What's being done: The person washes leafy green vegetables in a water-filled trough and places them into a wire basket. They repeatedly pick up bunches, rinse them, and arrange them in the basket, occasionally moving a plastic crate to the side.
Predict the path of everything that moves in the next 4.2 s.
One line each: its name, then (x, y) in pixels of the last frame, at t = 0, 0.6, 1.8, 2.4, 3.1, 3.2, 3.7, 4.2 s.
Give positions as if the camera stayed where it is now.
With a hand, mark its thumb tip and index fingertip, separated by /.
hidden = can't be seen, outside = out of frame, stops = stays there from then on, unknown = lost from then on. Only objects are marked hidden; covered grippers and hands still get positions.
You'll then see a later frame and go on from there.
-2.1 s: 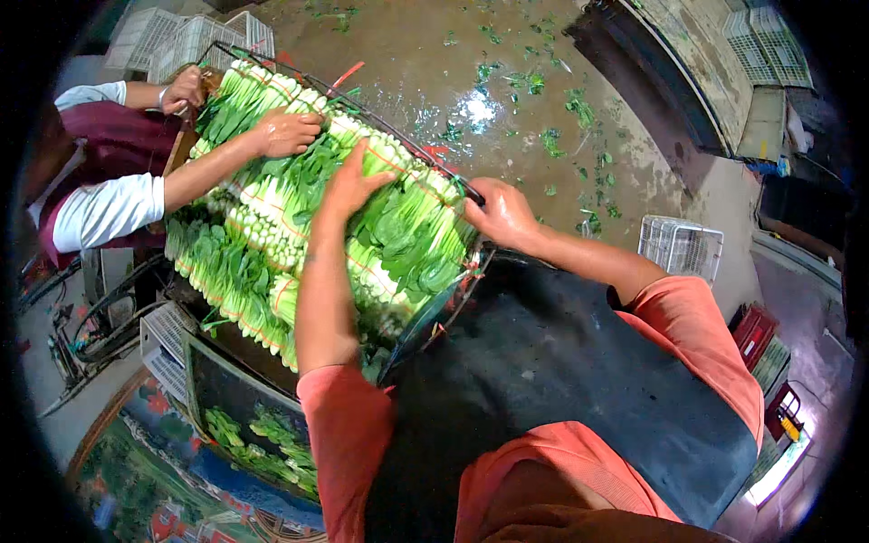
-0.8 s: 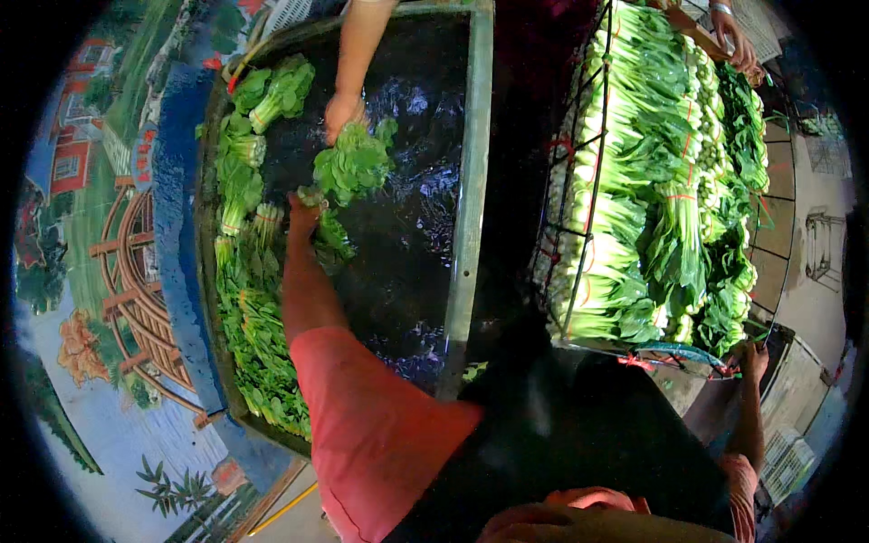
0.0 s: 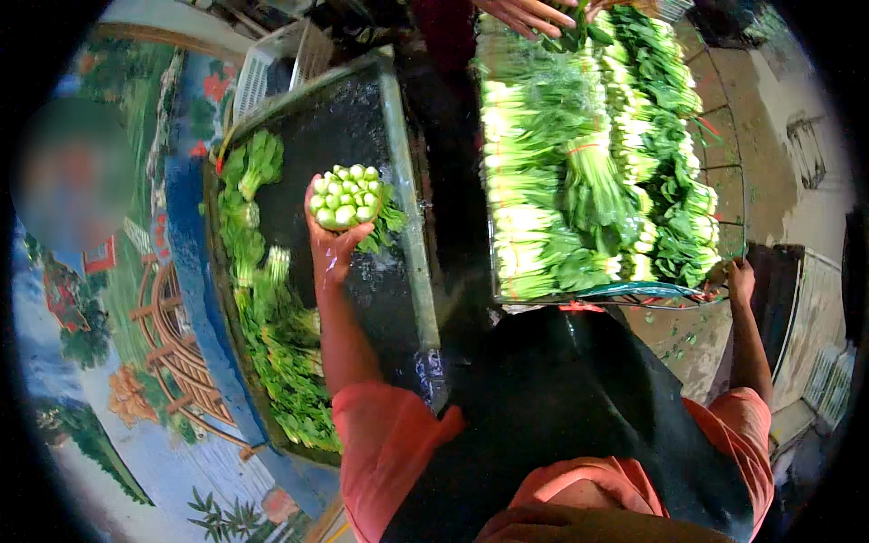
tied bunch of bok choy: (353, 204) (757, 157) hidden hidden hidden hidden hidden hidden
tied bunch of bok choy: hidden hidden (322, 331) (327, 325) (381, 291) (379, 287) (493, 208) (748, 152)
left hand: (372, 225)/(320, 177) (682, 149)/(687, 104) (548, 180)/(529, 148) (345, 324)/(343, 301) (411, 298)/(418, 269) (396, 299)/(395, 271) (467, 236)/(390, 149) (685, 153)/(696, 95)
right hand: (732, 261)/(735, 260) (707, 254)/(707, 254) (724, 255)/(724, 254) (748, 247)/(752, 253) (748, 256)/(756, 262) (741, 245)/(745, 252) (714, 254)/(722, 249) (684, 187)/(683, 173)

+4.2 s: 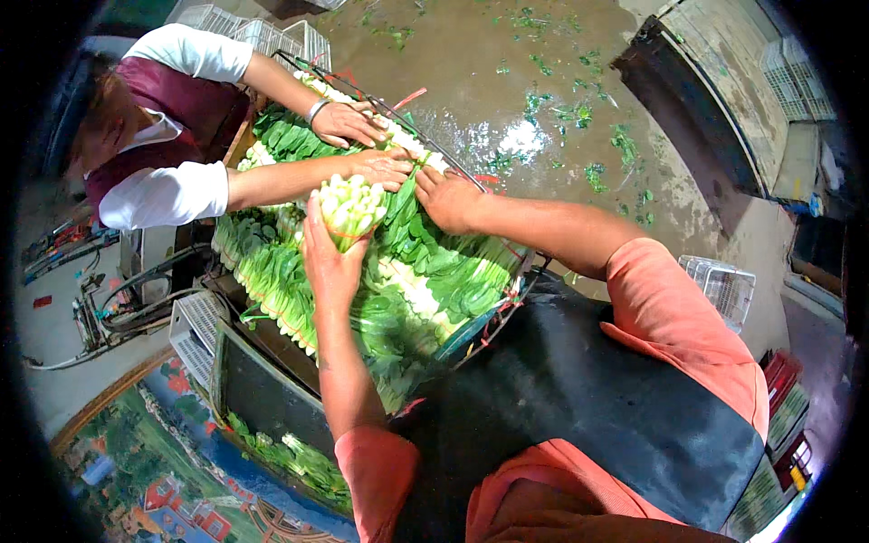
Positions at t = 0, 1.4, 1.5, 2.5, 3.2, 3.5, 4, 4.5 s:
tied bunch of bok choy: (353, 224) (417, 271) (416, 275) (447, 325) (449, 314) stops
tied bunch of bok choy: (380, 319) (357, 314) (353, 319) (407, 363) (419, 351) (409, 353) stops
tied bunch of bok choy: hidden hidden hidden hidden hidden (318, 487) (324, 453) (326, 460)
left hand: (364, 237)/(311, 195) (348, 328)/(302, 345) (345, 334)/(299, 349) (423, 365)/(399, 331) (439, 350)/(418, 316) (429, 353)/(403, 328) (350, 440)/(323, 446) (324, 452)/(320, 451)
right hand: (432, 207)/(424, 191) (426, 273)/(400, 215) (428, 276)/(398, 218) (466, 337)/(422, 304) (460, 332)/(423, 300) (456, 330)/(421, 296) (391, 383)/(375, 359) (363, 431)/(349, 450)

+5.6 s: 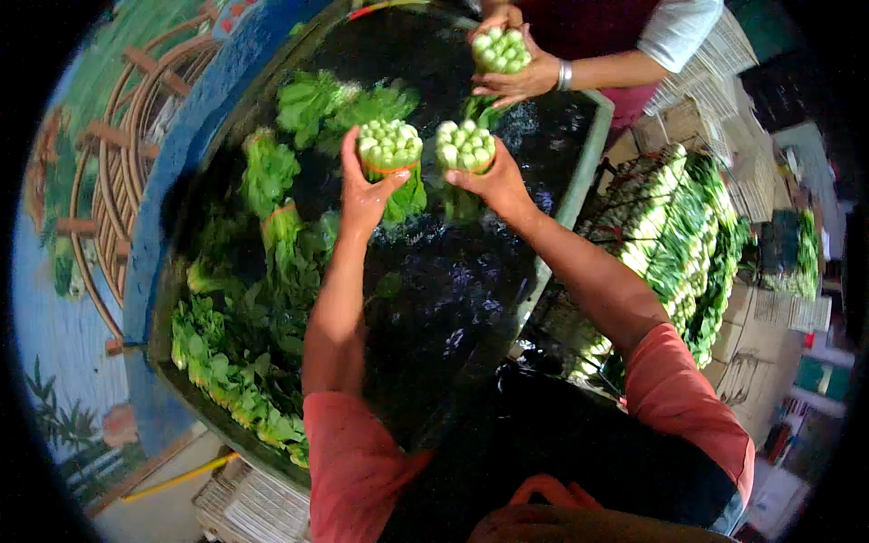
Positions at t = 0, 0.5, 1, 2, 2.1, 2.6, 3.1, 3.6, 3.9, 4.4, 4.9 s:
tied bunch of bok choy: (464, 157) (732, 276) (693, 369) (672, 380) (672, 380) hidden hidden hidden hidden hidden hidden
tied bunch of bok choy: (392, 160) (671, 242) (678, 346) (647, 351) (647, 351) (647, 351) (647, 351) hidden hidden hidden hidden
tied bunch of bok choy: hidden hidden hidden (393, 236) (393, 236) (393, 236) (393, 236) (393, 236) (393, 203) (428, 230) (443, 228)
tied bunch of bok choy: hidden hidden hidden (442, 306) (442, 306) (442, 306) (442, 306) (429, 306) (419, 316) (424, 326) (425, 342)
left hand: (407, 173)/(360, 127) (672, 202)/(655, 154) (659, 364)/(679, 328) (649, 371)/(664, 356) (647, 371)/(662, 356) (656, 370)/(670, 355) (499, 312)/(490, 285) (411, 338)/(417, 306) (413, 388)/(399, 372) (412, 320)/(379, 303) (368, 383)/(357, 363)
right hand: (447, 176)/(465, 138) (730, 229)/(698, 201) (673, 370)/(687, 344) (635, 308)/(632, 304) (645, 306)/(642, 306) (738, 339)/(734, 335) (688, 329)/(683, 326) (452, 260)/(455, 232) (363, 188)/(391, 161) (430, 240)/(431, 208) (438, 246)/(449, 193)

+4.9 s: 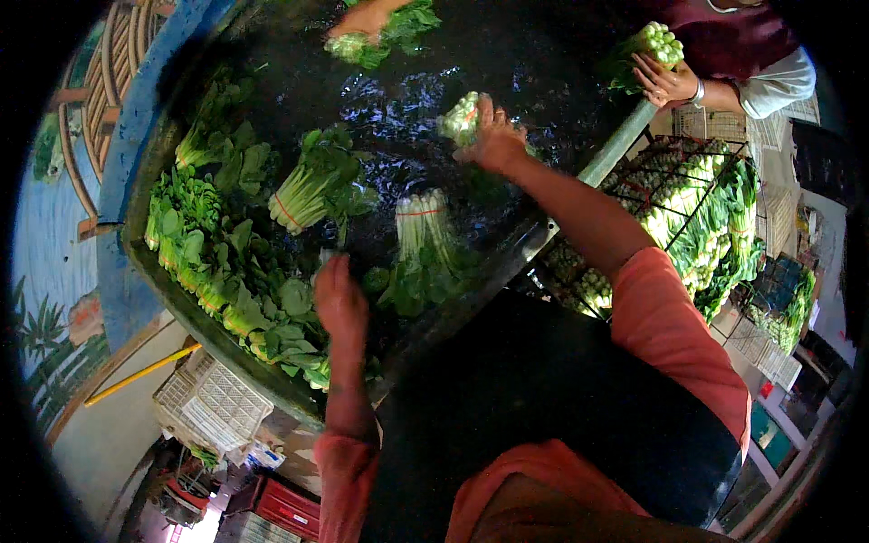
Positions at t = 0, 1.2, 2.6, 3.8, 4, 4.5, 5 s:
tied bunch of bok choy: (475, 129) (717, 356) hidden hidden hidden hidden hidden
tied bunch of bok choy: (425, 247) (710, 310) hidden hidden hidden hidden hidden
tied bunch of bok choy: hidden hidden hidden (301, 246) (381, 217) stops
tied bunch of bok choy: hidden hidden hidden (216, 257) (216, 257) (216, 257) (276, 212)
tied bunch of bok choy: hidden hidden hidden (271, 274) (280, 248) (317, 232) (352, 234)
left hand: (352, 281)/(346, 257) (682, 311)/(721, 288) (251, 237)/(226, 234) (310, 210)/(294, 197) (291, 248)/(261, 237) (287, 260)/(270, 243) (312, 226)/(276, 213)
right hand: (460, 149)/(487, 98) (688, 345)/(712, 313) (619, 302)/(629, 273) (456, 319)/(443, 291) (427, 329)/(415, 304) (367, 281)/(358, 248) (369, 236)/(354, 203)

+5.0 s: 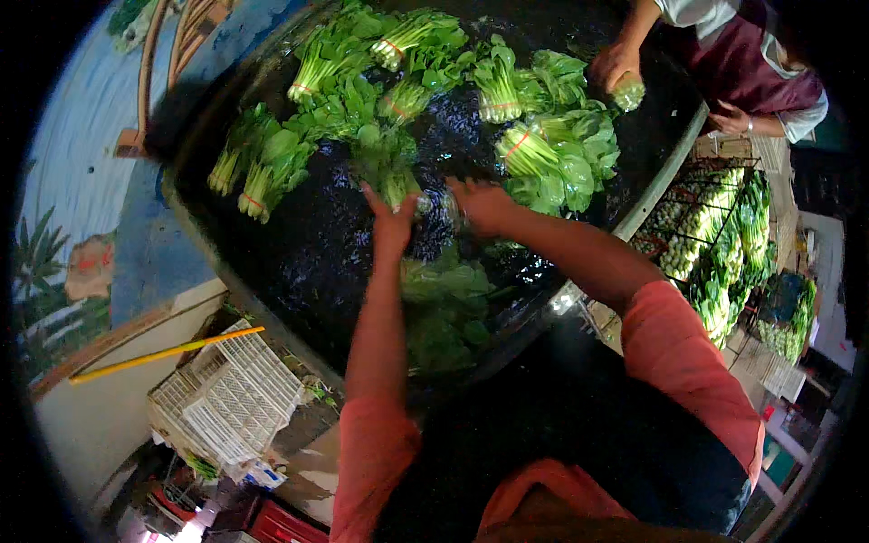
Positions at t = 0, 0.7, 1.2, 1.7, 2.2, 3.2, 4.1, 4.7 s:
tied bunch of bok choy: (390, 170) (403, 115) hidden hidden hidden hidden hidden hidden
tied bunch of bok choy: (455, 210) (564, 143) (781, 268) (750, 312) (727, 310) hidden hidden hidden
tied bunch of bok choy: hidden (440, 211) (631, 157) (737, 255) (709, 261) hidden hidden hidden
tied bunch of bok choy: (441, 282) (441, 282) (441, 282) (441, 282) (441, 282) (441, 282) (448, 206) (769, 237)
tied bunch of bok choy: (437, 337) (437, 337) (437, 337) hidden hidden (426, 337) (418, 233) (770, 232)
left hand: (411, 199)/(367, 183) (439, 224)/(432, 187) (632, 183)/(616, 137) (725, 260)/(749, 251) (716, 280)/(711, 265) (359, 303)/(319, 311) (418, 250)/(358, 210) (693, 188)/(667, 130)
right hand: (469, 216)/(456, 182) (546, 169)/(573, 128) (767, 280)/(778, 233) (737, 310)/(755, 298) (724, 300)/(724, 289) (646, 292)/(644, 265) (440, 225)/(448, 180) (760, 248)/(766, 206)

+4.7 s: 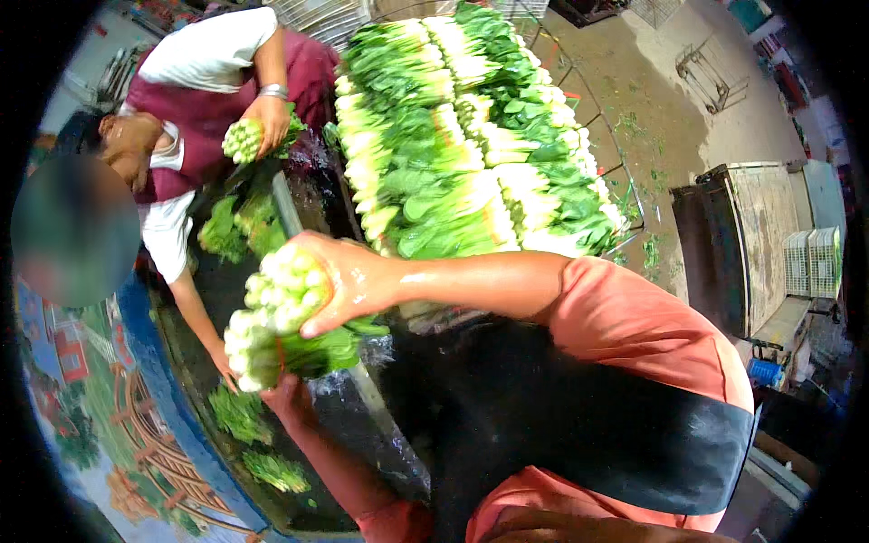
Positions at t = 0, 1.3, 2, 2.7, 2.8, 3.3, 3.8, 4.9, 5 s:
tied bunch of bok choy: (306, 289) (510, 125) (525, 136) hidden hidden hidden hidden hidden hidden
tied bunch of bok choy: (278, 349) (443, 121) (438, 136) hidden hidden hidden hidden hidden hidden
left hand: (286, 368)/(259, 341) (456, 141)/(450, 127) (448, 133)/(434, 111) (547, 195)/(532, 175) (581, 198)/(569, 175) (642, 223)/(632, 213) (706, 186)/(697, 175) (747, 282)/(734, 276) (737, 279)/(724, 271)
right hand: (310, 338)/(282, 261) (484, 141)/(484, 106) (496, 145)/(495, 110) (672, 330)/(675, 321) (673, 335)/(676, 326) (733, 306)/(733, 303) (781, 273)/(778, 271) (799, 216)/(796, 211) (801, 214)/(798, 211)

